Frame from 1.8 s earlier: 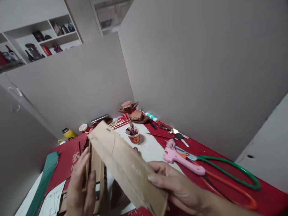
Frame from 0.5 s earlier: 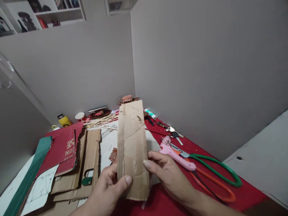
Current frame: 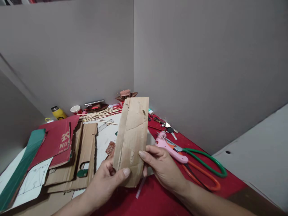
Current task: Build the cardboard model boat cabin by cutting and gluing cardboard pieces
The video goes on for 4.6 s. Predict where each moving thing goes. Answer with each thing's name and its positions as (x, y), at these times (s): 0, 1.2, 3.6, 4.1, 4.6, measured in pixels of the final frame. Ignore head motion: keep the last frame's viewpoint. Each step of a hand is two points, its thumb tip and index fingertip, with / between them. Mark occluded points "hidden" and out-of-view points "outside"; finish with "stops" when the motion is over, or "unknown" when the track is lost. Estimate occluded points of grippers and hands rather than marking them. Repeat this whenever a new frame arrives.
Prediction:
plain brown cardboard piece: (132, 142) (136, 159) (114, 161) (118, 166) (117, 169)
scissors with green and orange handles: (196, 162) (196, 162) (188, 157) (184, 156) (180, 155)
pink hot glue gun: (168, 148) (168, 148) (176, 133) (165, 126) (155, 119)
right hand: (138, 153)/(137, 158) (144, 145)/(140, 139) (184, 139)/(178, 132) unknown

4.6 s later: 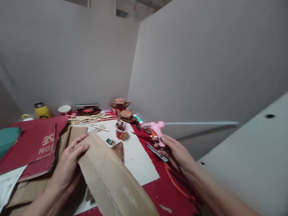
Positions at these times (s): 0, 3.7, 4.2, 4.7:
plain brown cardboard piece: (112, 180) (97, 128) (99, 138) (84, 133)
pink hot glue gun: (156, 130) (108, 167) stops
left hand: (92, 143)/(88, 135) (76, 154)/(77, 128) (78, 150)/(83, 143) (65, 146)/(71, 135)

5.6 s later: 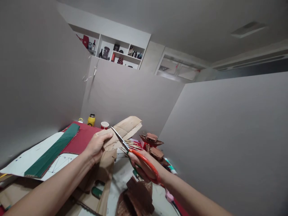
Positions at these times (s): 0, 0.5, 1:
plain brown cardboard piece: (121, 132) (103, 138) (103, 142)
left hand: (117, 135)/(117, 131) (109, 132)/(110, 131) (111, 138)/(110, 135)

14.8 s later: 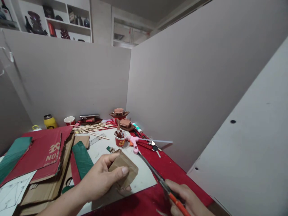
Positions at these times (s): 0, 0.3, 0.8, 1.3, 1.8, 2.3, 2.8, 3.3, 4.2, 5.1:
plain brown cardboard piece: (125, 170) (123, 173) (122, 177) (124, 168) (125, 178) (131, 186) (113, 154) (113, 151) (105, 153) (100, 164)
scissors with green and orange handles: (166, 187) (159, 185) (156, 187) (159, 187) (157, 190) (160, 196) (175, 187) (177, 173) (170, 177) (170, 177)
left hand: (129, 169)/(130, 171) (129, 174)/(130, 177) (134, 182)/(127, 186) (129, 166)/(130, 169) (130, 169)/(126, 179) (138, 178)/(133, 191) (114, 148)/(115, 151) (114, 144)/(114, 144) (106, 148)/(105, 146) (101, 158)/(102, 157)
right hand: (170, 207)/(160, 186) (157, 205)/(155, 193) (159, 213)/(157, 200) (153, 203)/(165, 201) (153, 206)/(163, 201) (155, 208)/(166, 207) (167, 195)/(184, 199) (175, 172)/(179, 177) outside outside

